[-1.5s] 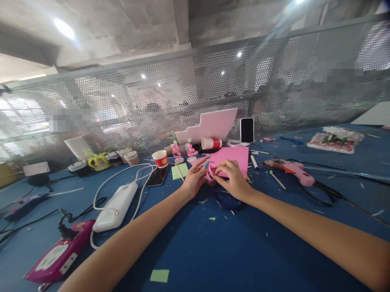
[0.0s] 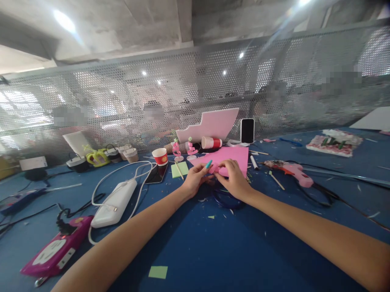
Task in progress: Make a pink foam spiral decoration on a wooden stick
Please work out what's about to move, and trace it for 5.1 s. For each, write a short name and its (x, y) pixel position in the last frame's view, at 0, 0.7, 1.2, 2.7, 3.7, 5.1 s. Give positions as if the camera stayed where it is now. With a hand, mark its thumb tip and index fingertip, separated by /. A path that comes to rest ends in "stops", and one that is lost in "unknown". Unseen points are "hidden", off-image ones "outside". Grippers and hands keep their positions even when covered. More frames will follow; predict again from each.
left hand: (211, 167)/(210, 167) (212, 169)/(208, 166) (212, 169)/(204, 158) (209, 168)/(209, 162) (210, 170)/(211, 164) (212, 170)/(214, 164)
right hand: (216, 172)/(217, 169) (217, 167)/(218, 167) (219, 161)/(222, 162) (221, 163)/(224, 162) (219, 172)/(216, 169) (216, 171)/(213, 168)

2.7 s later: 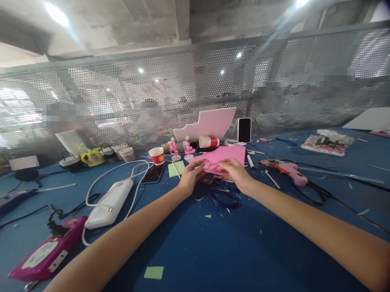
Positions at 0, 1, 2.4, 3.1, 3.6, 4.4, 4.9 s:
pink foam strip: (211, 166) (209, 171) (209, 171) (208, 171) (210, 170) (208, 174) (201, 174)
pink hot glue gun: (288, 170) (288, 170) (288, 170) (288, 170) (288, 170) (288, 170) (281, 165)
left hand: (206, 167)/(206, 161) (207, 169)/(208, 163) (209, 170)/(211, 163) (207, 167)/(206, 166) (206, 167)/(201, 172) (206, 164)/(206, 164) (205, 164)/(206, 167)
right hand: (218, 163)/(221, 161) (216, 171)/(213, 169) (213, 171)/(210, 167) (214, 171)/(210, 168) (213, 171)/(213, 169) (210, 174)/(210, 177) (267, 157)/(285, 152)

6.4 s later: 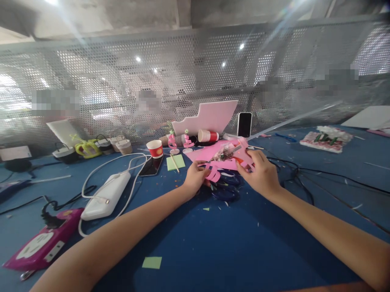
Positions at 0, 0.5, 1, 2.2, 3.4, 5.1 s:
pink foam strip: (213, 174) (213, 174) (213, 174) (213, 174) (212, 173) (160, 132)
pink hot glue gun: (239, 152) (237, 154) (237, 154) (236, 154) (235, 154) (286, 159)
left hand: (212, 169)/(207, 163) (212, 169)/(207, 164) (210, 171)/(207, 164) (211, 170)/(207, 164) (211, 167)/(206, 163) (160, 132)/(158, 124)

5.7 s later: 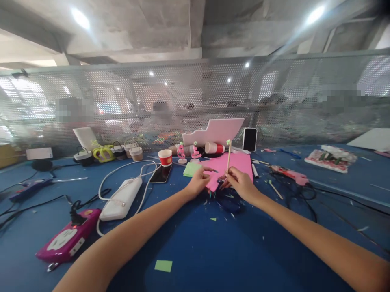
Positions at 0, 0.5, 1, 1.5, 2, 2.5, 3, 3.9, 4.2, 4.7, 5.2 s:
wooden stick with green top: (229, 159) (238, 163) (245, 162) (243, 154) (226, 175) (225, 177) (223, 177) (224, 177) (224, 175) stops
left hand: (216, 175)/(214, 168) (220, 176)/(216, 171) (218, 178)/(213, 173) (218, 179)/(213, 175) (217, 176)/(214, 173) (217, 178)/(216, 175) (215, 181)/(217, 176) (217, 177)/(216, 173) stops
right hand: (224, 173)/(226, 177) (233, 174)/(233, 179) (234, 171)/(233, 176) (240, 167)/(238, 166) (230, 178)/(232, 183) (231, 179)/(229, 183) (234, 178)/(229, 181) (234, 178)/(228, 182) (235, 178)/(228, 181) (237, 176)/(228, 177) (237, 176)/(228, 177)

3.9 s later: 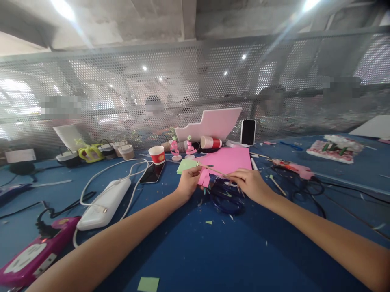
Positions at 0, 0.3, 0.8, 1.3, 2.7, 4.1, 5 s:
pink foam strip: (204, 178) (203, 178) (203, 179) (203, 182) (225, 147) (202, 160) (204, 161)
wooden stick with green top: (219, 175) (219, 173) (220, 171) (220, 172) (229, 164) (212, 172) (213, 174)
left hand: (211, 175)/(211, 171) (210, 174)/(210, 169) (210, 174)/(210, 168) (210, 175)/(210, 168) (198, 163)/(194, 171) (210, 158)/(202, 153) (207, 154)/(203, 152)
right hand: (231, 175)/(224, 180) (231, 175)/(224, 178) (234, 174)/(224, 175) (234, 174)/(224, 175) (230, 168)/(230, 176) (221, 185)/(215, 189) (219, 189)/(216, 192)

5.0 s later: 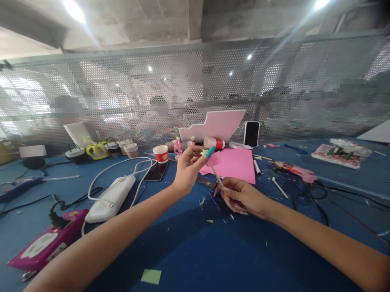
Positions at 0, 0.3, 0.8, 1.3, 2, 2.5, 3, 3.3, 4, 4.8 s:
left hand: (210, 154)/(207, 152) (212, 158)/(204, 154) (210, 158)/(205, 155) (210, 159)/(204, 155) (197, 145)/(200, 147) (197, 148)/(193, 148) (207, 156)/(207, 147) (209, 157)/(207, 148) (207, 157)/(205, 150) (208, 153)/(205, 151)
right hand: (221, 188)/(218, 192) (221, 188)/(217, 193) (221, 189)/(218, 192) (221, 189)/(218, 192) (222, 183)/(219, 187) (224, 180)/(220, 187) (223, 181)/(220, 189) stops

